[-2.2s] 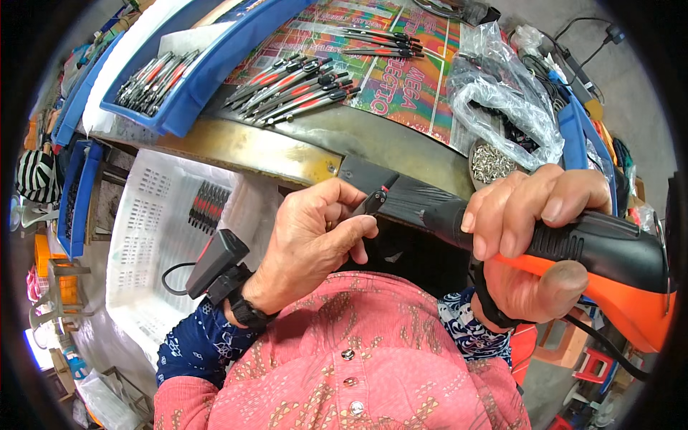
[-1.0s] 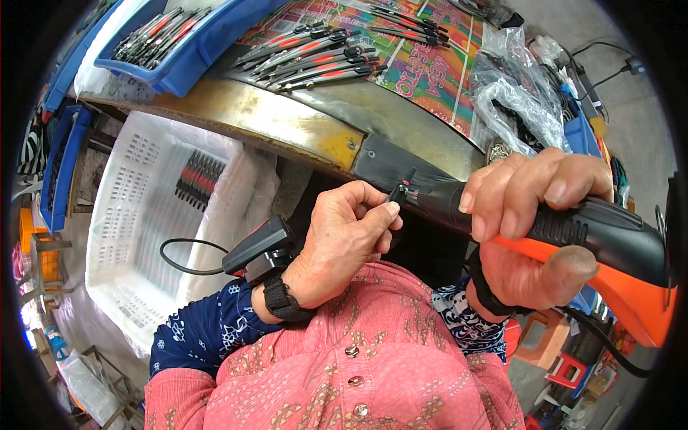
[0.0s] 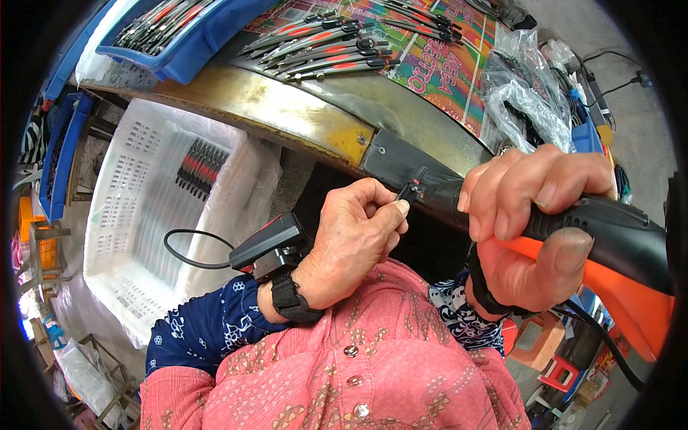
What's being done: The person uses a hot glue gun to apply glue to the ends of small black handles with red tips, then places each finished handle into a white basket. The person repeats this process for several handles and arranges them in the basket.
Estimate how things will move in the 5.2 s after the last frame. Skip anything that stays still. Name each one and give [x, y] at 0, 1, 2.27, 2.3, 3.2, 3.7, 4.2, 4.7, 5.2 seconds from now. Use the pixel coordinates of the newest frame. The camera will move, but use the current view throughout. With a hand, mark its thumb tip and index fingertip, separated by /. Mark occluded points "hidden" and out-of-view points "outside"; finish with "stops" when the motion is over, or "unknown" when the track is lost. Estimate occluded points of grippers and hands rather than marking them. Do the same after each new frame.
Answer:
orange and black electric screwdriver: [586, 243] [584, 251] [577, 197] [577, 197] [601, 255] [616, 271] [617, 258] [604, 234] [610, 244]
grey and red drawing compass: [403, 198] [402, 197] [402, 197] [402, 197] [394, 205] [336, 66] [366, 46] hidden hidden
left hand: [408, 204]/[401, 213] [405, 203]/[402, 212] [406, 203]/[400, 212] [406, 204]/[399, 213] [400, 217]/[393, 203] [334, 77]/[335, 56] [358, 47]/[367, 33] [428, 38]/[429, 35] [444, 39]/[440, 32]
right hand: [592, 255]/[546, 179] [593, 288]/[550, 175] [505, 172]/[504, 132] [501, 168]/[501, 133] [570, 246]/[551, 152] [562, 274]/[593, 206] [591, 263]/[580, 201] [574, 248]/[572, 196] [584, 249]/[581, 200]

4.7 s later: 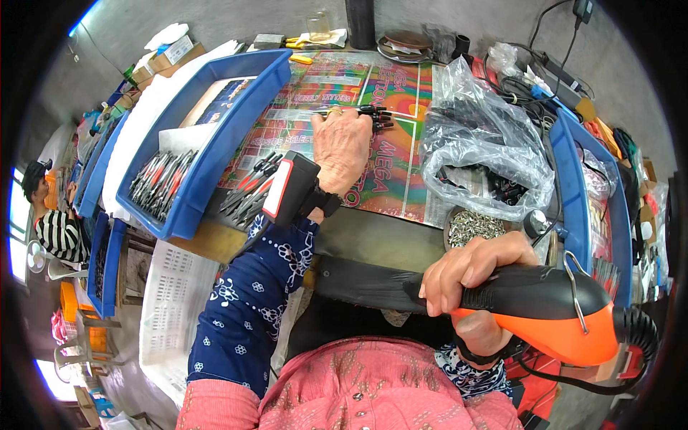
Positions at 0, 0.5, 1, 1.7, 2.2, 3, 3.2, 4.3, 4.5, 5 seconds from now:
orange and black electric screwdriver: [527, 303] [527, 318] [498, 370] [413, 391] [404, 375] [370, 386] [369, 382] [349, 377] [343, 375] [320, 358]
grey and red drawing compass: hidden [372, 121] [362, 241] [355, 304] [357, 302] stops
left hand: [363, 133]/[363, 129] [372, 131]/[365, 126] [370, 255]/[364, 239] [357, 305]/[360, 306] [359, 305]/[362, 309] [362, 307]/[362, 313] stops
right hand: [463, 339]/[476, 275] [458, 346]/[482, 279] [462, 397]/[479, 304] outside/[399, 338] [406, 425]/[391, 326] [350, 407]/[371, 319] [344, 397]/[370, 315] [325, 412]/[358, 310] [317, 406]/[353, 310] [280, 359]/[331, 295]

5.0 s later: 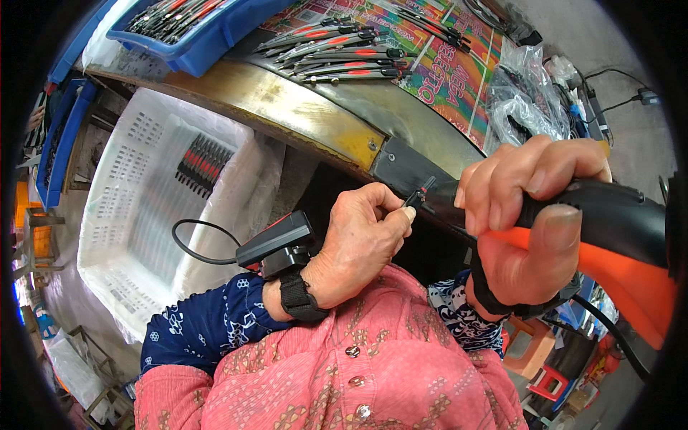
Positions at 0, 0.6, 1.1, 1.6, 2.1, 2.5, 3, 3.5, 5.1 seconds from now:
orange and black electric screwdriver: [583, 226] [580, 222] [588, 245] [610, 290] [598, 272] [597, 265] [597, 253] [589, 247] [603, 282]
grey and red drawing compass: [411, 202] [409, 203] [416, 214] [382, 104] [322, 12] [321, 13] hidden hidden [380, 16]
grey and red drawing compass: hidden hidden hidden hidden hidden hidden hidden [438, 36] [403, 210]
left hand: [411, 211]/[405, 221] [412, 209]/[406, 217] [409, 212]/[402, 217] [364, 116]/[361, 92] [314, 19]/[314, 7] [312, 17]/[313, 8] [418, 22]/[420, 11] [435, 33]/[437, 23] [410, 214]/[410, 217]
right hand: [569, 219]/[542, 165] [548, 208]/[533, 163] [523, 221]/[533, 162] [573, 297]/[593, 230] [559, 267]/[579, 223] [568, 259]/[570, 216] [569, 252]/[574, 216] [567, 257]/[568, 220] [590, 324]/[582, 228]

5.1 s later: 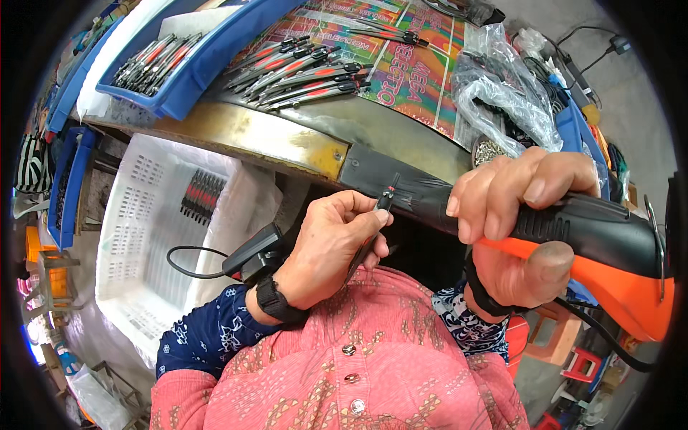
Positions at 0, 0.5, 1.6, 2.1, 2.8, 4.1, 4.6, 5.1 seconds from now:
orange and black electric screwdriver: [575, 240] [554, 221] [535, 213] [537, 212] [530, 207] [509, 161] [513, 167] [540, 224]
right hand: [565, 293]/[537, 185] [563, 284]/[521, 178] [519, 210]/[489, 161] [539, 244]/[492, 146] [547, 237]/[496, 148] [426, 154]/[446, 124] [432, 165]/[446, 121] [537, 258]/[497, 161]

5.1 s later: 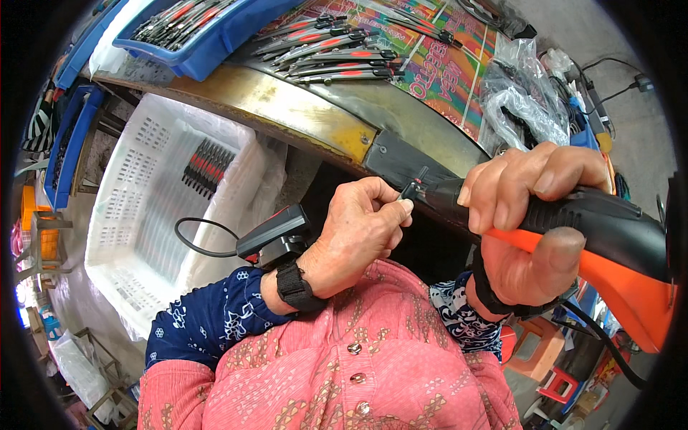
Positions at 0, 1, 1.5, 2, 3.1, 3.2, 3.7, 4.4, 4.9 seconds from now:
orange and black electric screwdriver: [578, 234] [570, 211] [594, 240] [607, 248] [591, 229] [590, 229] [602, 234] [608, 273] [600, 251]
grey and red drawing compass: [406, 195] [407, 194] [403, 197] [359, 84] hidden hidden hidden [361, 87] [361, 87]
grey and red drawing compass: [424, 30] [424, 30] [424, 30] [424, 30] [435, 35] [435, 36] [466, 33] [407, 189] [398, 192]
left hand: [411, 203]/[404, 210] [413, 204]/[404, 213] [407, 205]/[398, 205] [358, 94]/[366, 77] [423, 34]/[423, 31] [424, 33]/[422, 32] [457, 36]/[456, 29] [405, 197]/[404, 197] [401, 197]/[399, 204]
right hand: [580, 264]/[542, 171] [573, 219]/[533, 158] [597, 259]/[557, 176] [586, 250]/[573, 191] [563, 229]/[564, 197] [563, 228]/[564, 196] [584, 227]/[571, 199] [609, 300]/[590, 221] [596, 296]/[572, 199]

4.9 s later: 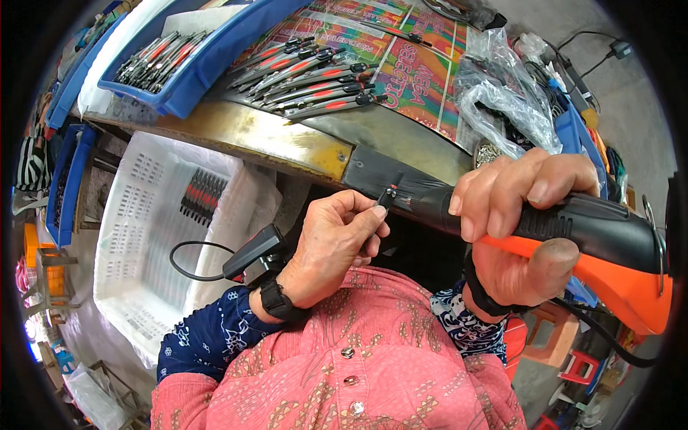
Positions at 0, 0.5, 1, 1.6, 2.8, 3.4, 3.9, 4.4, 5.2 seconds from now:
orange and black electric screwdriver: [575, 236] [559, 220] [554, 213] [538, 200] [536, 205] [523, 194] [512, 159] [501, 148] [561, 208]
right hand: [575, 285]/[541, 188] [569, 269]/[528, 175] [563, 256]/[521, 175] [529, 203]/[497, 159] [541, 222]/[497, 142] [520, 189]/[488, 138] [461, 154]/[459, 125] [434, 141]/[450, 121] [561, 221]/[507, 138]

